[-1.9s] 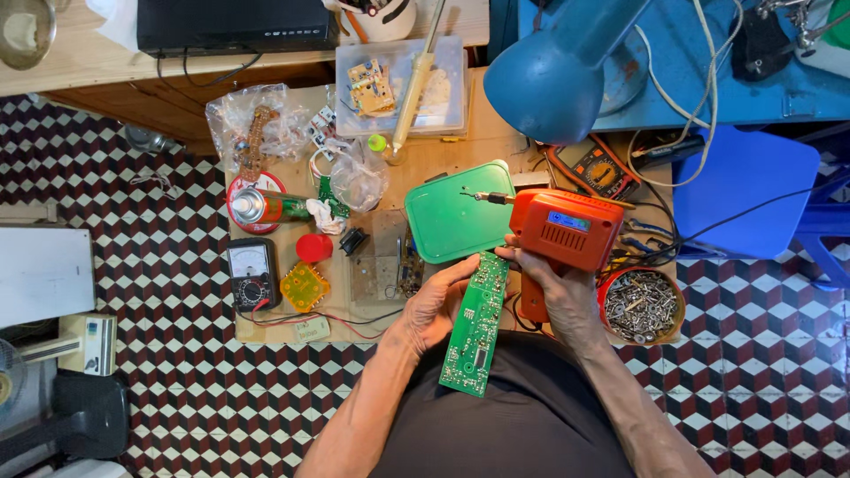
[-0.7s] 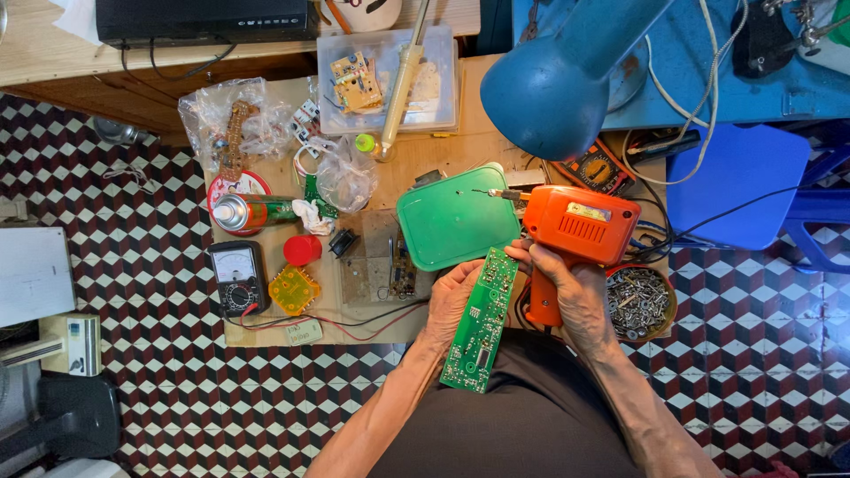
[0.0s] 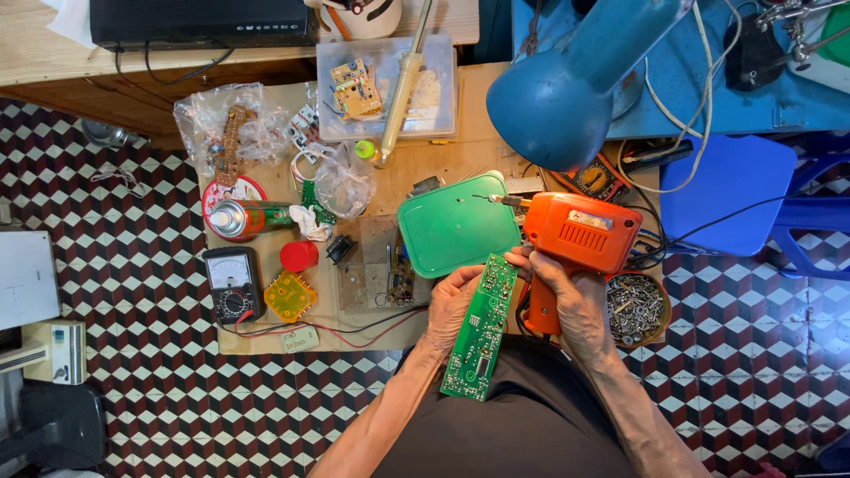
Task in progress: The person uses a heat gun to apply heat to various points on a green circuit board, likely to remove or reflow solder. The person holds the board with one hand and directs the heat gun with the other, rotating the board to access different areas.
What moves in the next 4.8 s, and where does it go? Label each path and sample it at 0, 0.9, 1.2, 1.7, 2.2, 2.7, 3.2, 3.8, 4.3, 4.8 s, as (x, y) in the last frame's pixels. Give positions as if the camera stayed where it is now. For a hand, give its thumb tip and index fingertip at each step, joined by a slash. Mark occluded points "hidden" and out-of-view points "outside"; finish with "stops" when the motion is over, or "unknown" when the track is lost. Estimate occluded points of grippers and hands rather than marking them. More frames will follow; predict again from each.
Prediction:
long green circuit board with tan back: (481, 327) (484, 323) (484, 323) (481, 325) (451, 312) (412, 276) (418, 257) (432, 233) (439, 220) (462, 241)
left hand: (483, 277)/(492, 273) (487, 274)/(493, 271) (486, 274)/(493, 269) (480, 274)/(484, 270) (450, 260)/(461, 253) (431, 248)/(445, 234) (443, 248)/(443, 241) (484, 261)/(493, 257) (452, 240)/(421, 205) (457, 260)/(441, 233)
right hand: (539, 257)/(531, 243) (547, 253)/(536, 240) (542, 252)/(533, 241) (554, 257)/(544, 244) (560, 316)/(552, 305) (549, 314)/(542, 299) (541, 310)/(532, 299) (546, 304)/(546, 276) (565, 304)/(569, 277) (580, 298)/(577, 278)

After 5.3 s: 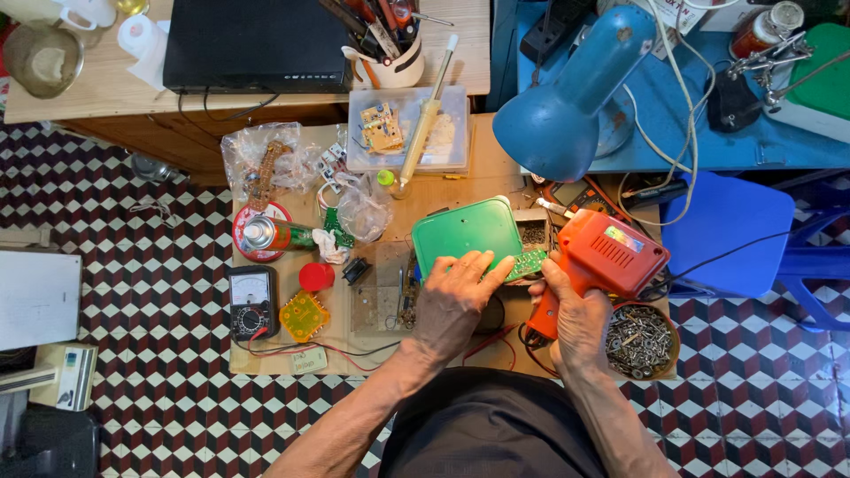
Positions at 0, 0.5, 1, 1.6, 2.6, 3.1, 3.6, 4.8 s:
long green circuit board with tan back: (515, 268) (499, 310) (502, 310) (494, 315) (488, 311) (489, 313) (486, 305) (467, 303)
left hand: (489, 284)/(507, 256) (490, 258)/(506, 253) (530, 279)/(542, 269) (522, 288)/(534, 276) (520, 278)/(534, 274) (536, 293)/(542, 278) (534, 307)/(538, 279) (494, 279)/(511, 272)
right hand: (546, 265)/(550, 255) (567, 281)/(568, 269) (569, 284)/(571, 275) (561, 285)/(561, 276) (553, 285)/(552, 277) (555, 283)/(561, 266) (557, 288)/(567, 266) (560, 295)/(562, 276)

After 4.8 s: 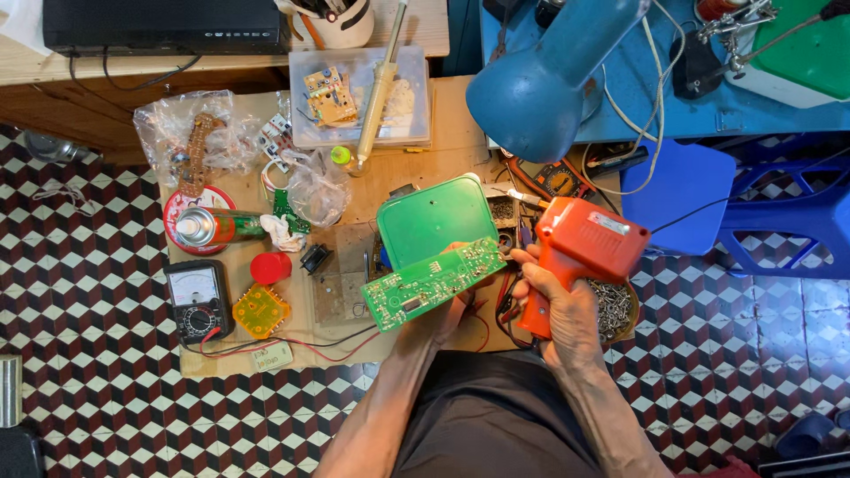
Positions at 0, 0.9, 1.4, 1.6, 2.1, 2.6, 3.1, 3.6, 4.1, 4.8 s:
long green circuit board with tan back: (434, 284) (404, 262) (405, 259) (407, 258) (407, 258) (406, 261) (407, 260) (410, 269) (413, 274) (432, 273)
left hand: (462, 257)/(478, 248) (433, 231)/(438, 219) (429, 230)/(439, 219) (448, 236)/(446, 221) (441, 230)/(444, 217) (448, 238)/(446, 223) (442, 232)/(444, 220) (438, 236)/(441, 226) (431, 237)/(435, 229) (449, 236)/(449, 225)
right hand: (530, 269)/(530, 249) (542, 266)/(541, 264) (513, 252)/(516, 256) (516, 255)/(518, 258) (516, 250)/(518, 252) (512, 252)/(514, 260) (516, 252)/(516, 257) (538, 266)/(545, 256) (507, 285)/(507, 270) (516, 284)/(514, 272)

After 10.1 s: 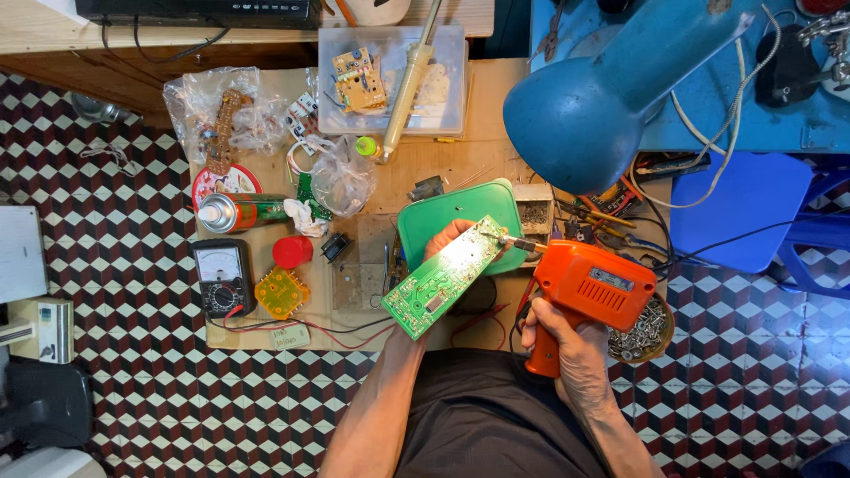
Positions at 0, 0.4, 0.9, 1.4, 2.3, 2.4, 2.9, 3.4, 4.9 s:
long green circuit board with tan back: (445, 278) (443, 277) (450, 282) (438, 287) (445, 288) (449, 288) (454, 290) (465, 291) (531, 260)
left hand: (474, 238)/(481, 230) (472, 236)/(479, 232) (471, 236)/(475, 228) (464, 244)/(463, 230) (472, 248)/(475, 236) (475, 250)/(477, 234) (479, 250)/(479, 235) (481, 246)/(481, 234) (484, 248)/(488, 231)
right hand: (540, 306)/(540, 299) (539, 310)/(537, 304) (542, 307)/(541, 295) (590, 307)/(584, 295) (589, 306)/(587, 297) (590, 307)/(589, 295) (591, 312)/(595, 297) (568, 317)/(565, 303) (580, 302)/(595, 281)

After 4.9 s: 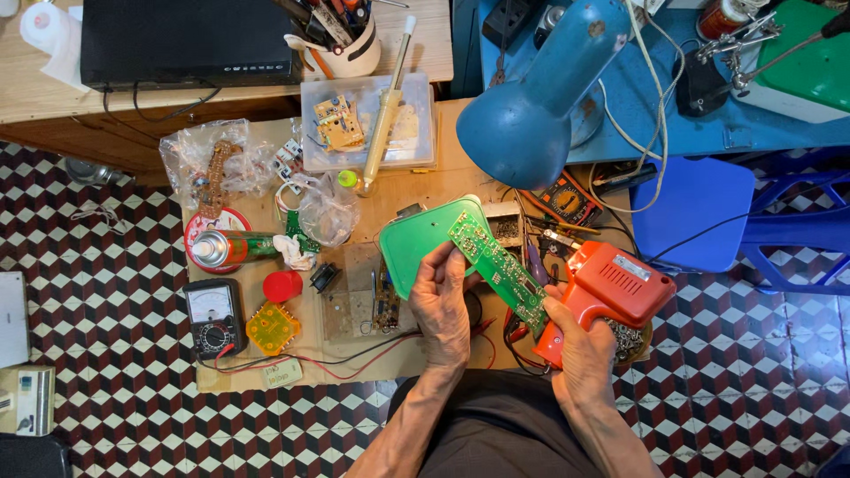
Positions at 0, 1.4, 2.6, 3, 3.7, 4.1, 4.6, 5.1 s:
long green circuit board with tan back: (501, 270) (562, 284) (556, 278) (549, 279) (601, 303) (588, 297) (574, 305) (572, 310)
left hand: (456, 259)/(459, 245) (535, 263)/(541, 254) (548, 233)/(551, 229) (526, 248)/(528, 248) (600, 361)/(595, 339) (564, 345)/(557, 328) (551, 355)/(542, 334) (550, 359)/(539, 341)
right hand: (550, 305)/(563, 286) (576, 301)/(577, 279) (561, 324)/(559, 305) (585, 305)/(591, 287) (598, 273)/(585, 261) (622, 255)/(614, 251) (606, 250)/(611, 245) (602, 253)/(608, 249)

